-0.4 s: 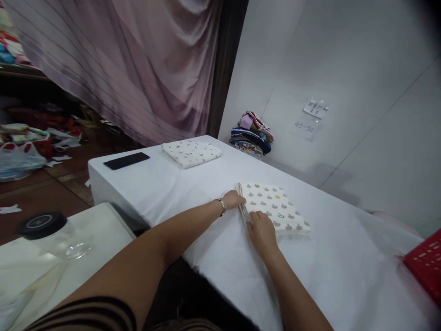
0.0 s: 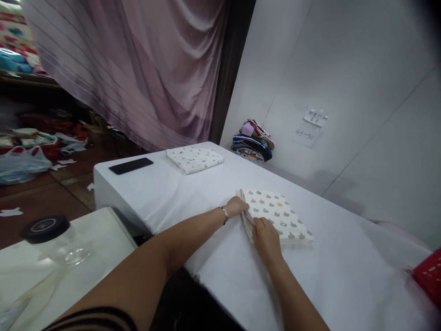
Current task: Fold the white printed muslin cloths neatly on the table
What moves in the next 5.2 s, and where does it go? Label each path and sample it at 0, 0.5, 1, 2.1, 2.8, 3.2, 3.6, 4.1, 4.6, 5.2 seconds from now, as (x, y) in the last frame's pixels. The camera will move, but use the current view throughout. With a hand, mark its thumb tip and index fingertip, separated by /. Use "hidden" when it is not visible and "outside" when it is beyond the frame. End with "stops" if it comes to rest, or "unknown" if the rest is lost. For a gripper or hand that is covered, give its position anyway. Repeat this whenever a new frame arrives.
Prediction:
left hand: (248, 208)/(244, 210) (247, 205)/(242, 207) (244, 191)/(241, 195) (257, 199)/(255, 191) (259, 201)/(251, 190) (258, 202)/(251, 191) (258, 203)/(252, 192) (258, 203)/(252, 192) (258, 203)/(252, 191) (263, 212)/(258, 200)
right hand: (257, 225)/(253, 223) (255, 229)/(251, 230) (250, 232)/(248, 230) (249, 237)/(246, 230) (259, 209)/(256, 200) (261, 196)/(265, 191) (268, 197)/(273, 192) (261, 201)/(265, 195) (261, 219)/(263, 211) (281, 222)/(282, 215)

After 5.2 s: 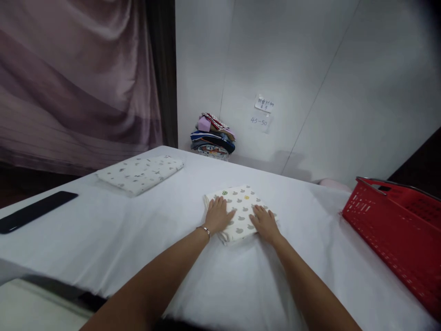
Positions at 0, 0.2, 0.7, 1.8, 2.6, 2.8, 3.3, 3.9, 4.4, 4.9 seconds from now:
white muslin cloth with grey animal print: (240, 212) (239, 212) (239, 212) (250, 215) stops
left hand: (233, 212)/(226, 201) (232, 211)/(227, 201) (218, 202)/(209, 194) (219, 202)/(219, 208) (224, 209)/(219, 214) (225, 214)/(220, 218) (224, 217)/(217, 221) (225, 215)/(218, 219) (225, 215)/(219, 218) (224, 215)/(218, 213)
right hand: (251, 216)/(251, 208) (256, 216)/(255, 209) (265, 210)/(268, 204) (243, 217)/(246, 207) (244, 197)/(248, 191) (241, 197)/(244, 191) (229, 208)/(233, 199) (276, 237)/(277, 231) (271, 231)/(279, 225) (271, 239)/(280, 231)

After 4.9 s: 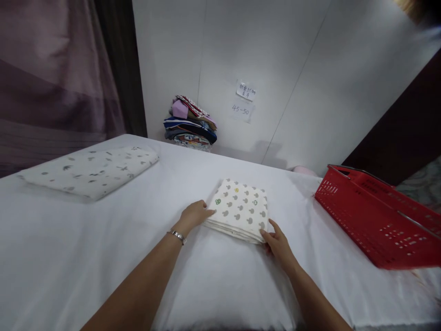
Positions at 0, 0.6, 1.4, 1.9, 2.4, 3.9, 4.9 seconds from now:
white muslin cloth with grey animal print: (239, 209) (240, 207) (239, 208) (243, 209) (241, 210) (242, 206) (245, 216)
left hand: (214, 210)/(206, 209) (214, 207)/(210, 205) (224, 218)/(226, 207) (233, 203)/(229, 192) (236, 201)/(230, 190) (219, 216)/(220, 204) (223, 214)/(216, 214)
right hand: (262, 229)/(268, 219) (263, 222)/(264, 212) (244, 203)/(248, 195) (244, 200)/(247, 193) (245, 197)/(249, 191) (234, 234)/(234, 218) (251, 215)/(251, 201)

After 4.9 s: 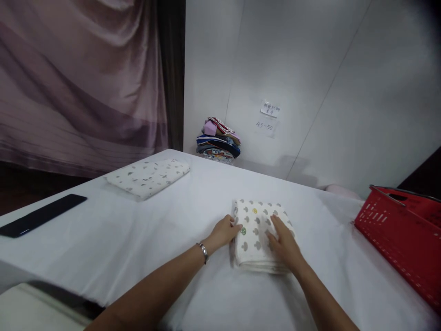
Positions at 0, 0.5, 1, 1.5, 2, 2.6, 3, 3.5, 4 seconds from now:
left hand: (242, 226)/(235, 225) (239, 201)/(240, 205) (237, 192)/(243, 199) (242, 196)/(240, 195) (253, 224)/(249, 212) (252, 224)/(251, 212) (261, 244)/(259, 228) (261, 265)/(263, 243) (253, 262)/(259, 249)
right hand: (270, 232)/(271, 217) (247, 227)/(248, 216) (241, 233)/(238, 220) (241, 232)/(238, 220) (272, 219)/(266, 214) (277, 208)/(281, 205) (292, 233)/(293, 230) (299, 248)/(298, 260) (305, 255)/(309, 268)

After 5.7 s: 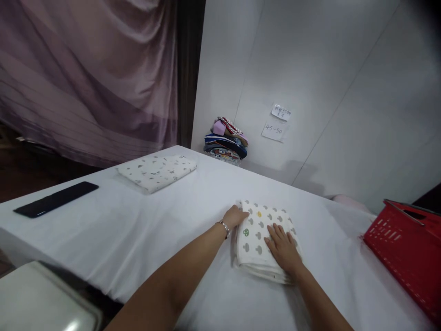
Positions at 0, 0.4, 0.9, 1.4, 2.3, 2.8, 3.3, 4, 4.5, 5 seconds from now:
white muslin cloth with grey animal print: (266, 236) (258, 228) (247, 222) (246, 221) (245, 220) (248, 219) (247, 220) (248, 222) stops
right hand: (267, 240)/(269, 227) (258, 237)/(260, 225) (271, 224)/(266, 219) unknown

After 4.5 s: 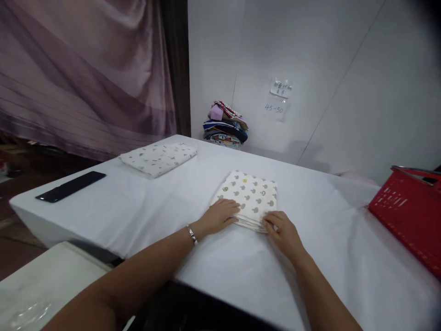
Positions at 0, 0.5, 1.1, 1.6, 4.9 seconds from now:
left hand: (239, 219)/(244, 213) (232, 210)/(233, 211) (232, 210)/(230, 213) (231, 208)/(229, 213) unknown
right hand: (265, 222)/(261, 221) (262, 222)/(257, 220) (261, 221)/(257, 221) (263, 221)/(258, 222) (302, 220)/(299, 204)

